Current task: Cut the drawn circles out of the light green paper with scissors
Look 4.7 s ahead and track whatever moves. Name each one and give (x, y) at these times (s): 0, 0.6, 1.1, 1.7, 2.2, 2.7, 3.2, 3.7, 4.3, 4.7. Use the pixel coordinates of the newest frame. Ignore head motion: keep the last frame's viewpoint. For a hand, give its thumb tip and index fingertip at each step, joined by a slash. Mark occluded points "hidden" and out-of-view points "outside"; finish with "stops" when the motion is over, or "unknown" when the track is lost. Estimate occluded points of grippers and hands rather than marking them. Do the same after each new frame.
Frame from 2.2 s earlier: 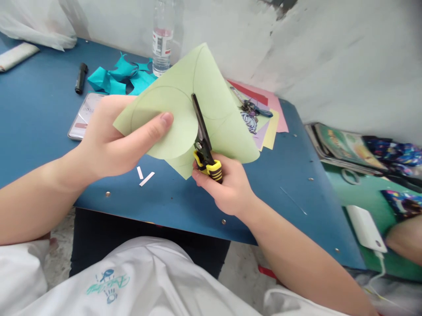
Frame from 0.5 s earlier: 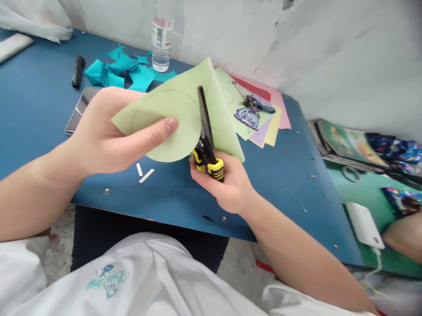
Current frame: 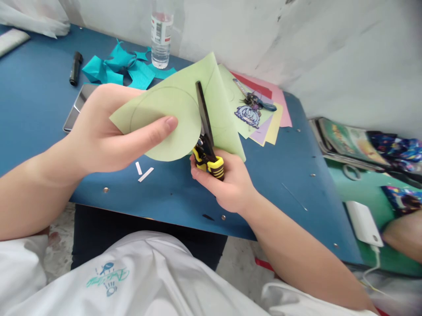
left hand: (180, 149)/(129, 141) (183, 141)/(127, 138) (192, 136)/(123, 142) (177, 125)/(120, 136) (166, 141)/(124, 135) (164, 153)/(124, 136) (164, 144)/(126, 140) (168, 144)/(123, 139) (164, 142)/(128, 136) (173, 133)/(162, 125)

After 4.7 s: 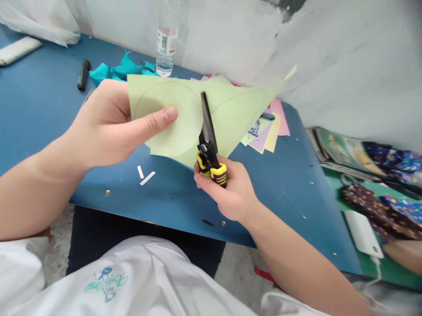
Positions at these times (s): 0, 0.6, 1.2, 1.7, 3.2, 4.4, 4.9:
light green paper sheet with drawn circles: (194, 114) (197, 115) (194, 115) (199, 120) (220, 119) (227, 118) (226, 117)
black and yellow scissors: (210, 150) (209, 148) (207, 149) (207, 150) (212, 148) (214, 141) (211, 143)
left hand: (177, 139)/(165, 130) (179, 148)/(183, 116) (177, 138)/(173, 129) (174, 146)/(180, 129) (201, 135)/(188, 121) (160, 118)/(140, 103) unknown
right hand: (190, 176)/(197, 175) (192, 175)/(197, 173) (192, 175)/(197, 174) (192, 176)/(195, 173) (193, 174)/(198, 172) (196, 164)/(199, 163) (194, 165)/(199, 165)

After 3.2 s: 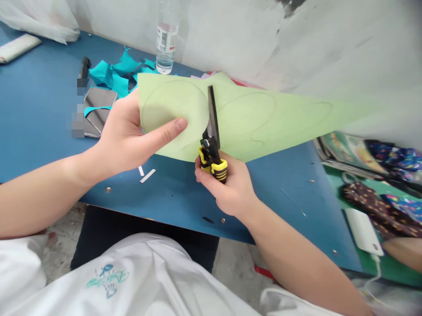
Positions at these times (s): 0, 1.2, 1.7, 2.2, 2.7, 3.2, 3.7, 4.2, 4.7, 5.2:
light green paper sheet with drawn circles: (221, 116) (228, 116) (227, 115) (206, 111) (200, 113) (197, 111) (200, 110) (222, 125) stops
left hand: (202, 132)/(188, 118) (160, 116)/(140, 101) unknown
right hand: (193, 171)/(198, 170) (196, 162)/(200, 161) (195, 163)/(199, 162) (196, 164)/(200, 162) (197, 163)/(199, 161) (196, 166)/(198, 164) (194, 169)/(198, 166) stops

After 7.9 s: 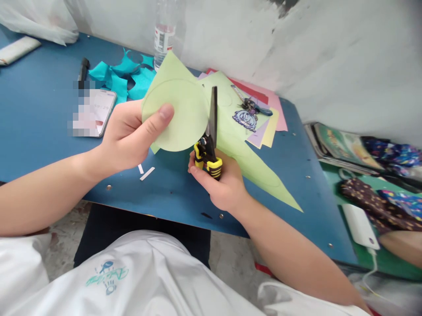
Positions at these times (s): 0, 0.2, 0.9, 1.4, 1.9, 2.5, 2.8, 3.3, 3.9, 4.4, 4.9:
light green paper sheet with drawn circles: (204, 123) (205, 125) (203, 126) (201, 126) (196, 119) (193, 117) (191, 118) (179, 107) (171, 114) (166, 117) (157, 125)
left hand: (165, 109)/(146, 137) (174, 126)/(144, 144) (175, 127)/(145, 145) (172, 130)/(144, 142) (165, 119)/(136, 138) (175, 108)/(137, 137) (169, 106)/(143, 139) (170, 102)/(138, 139) (156, 102)/(163, 114) (167, 98)/(160, 117) (178, 108)/(160, 124)

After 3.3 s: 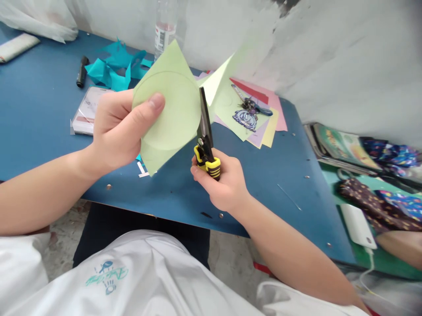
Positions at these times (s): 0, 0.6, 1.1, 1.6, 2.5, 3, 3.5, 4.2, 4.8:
light green paper sheet with drawn circles: (179, 105) (171, 112) (166, 115) (158, 124) (164, 144) (166, 147) (166, 146) (160, 143) (159, 145)
left hand: (171, 100)/(137, 137) (157, 100)/(163, 113) (168, 96)/(160, 115) (179, 106)/(160, 123) (177, 104)/(165, 120) (183, 107)/(169, 125) (182, 108)/(172, 122) (178, 115)/(162, 128) (179, 112)/(154, 133)
right hand: (192, 169)/(196, 168) (188, 169)/(195, 167) (189, 168)/(195, 167) (190, 169)/(193, 166) (188, 175)/(189, 166) (186, 176)/(187, 167) stops

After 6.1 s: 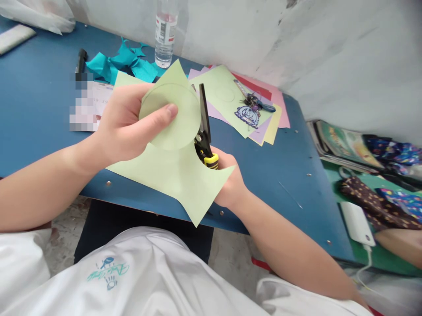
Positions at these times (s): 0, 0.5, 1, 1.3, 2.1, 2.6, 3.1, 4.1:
left hand: (175, 108)/(147, 123) (177, 109)/(152, 126) (169, 120)/(154, 125) (174, 121)/(151, 126) (176, 112)/(150, 123) (169, 106)/(165, 109) (173, 104)/(175, 107) (175, 122)/(163, 121)
right hand: (186, 172)/(186, 160) (188, 171)/(187, 162) (188, 172)/(186, 162) (188, 172)/(186, 162) (188, 172)/(189, 164) (187, 166)/(196, 166) stops

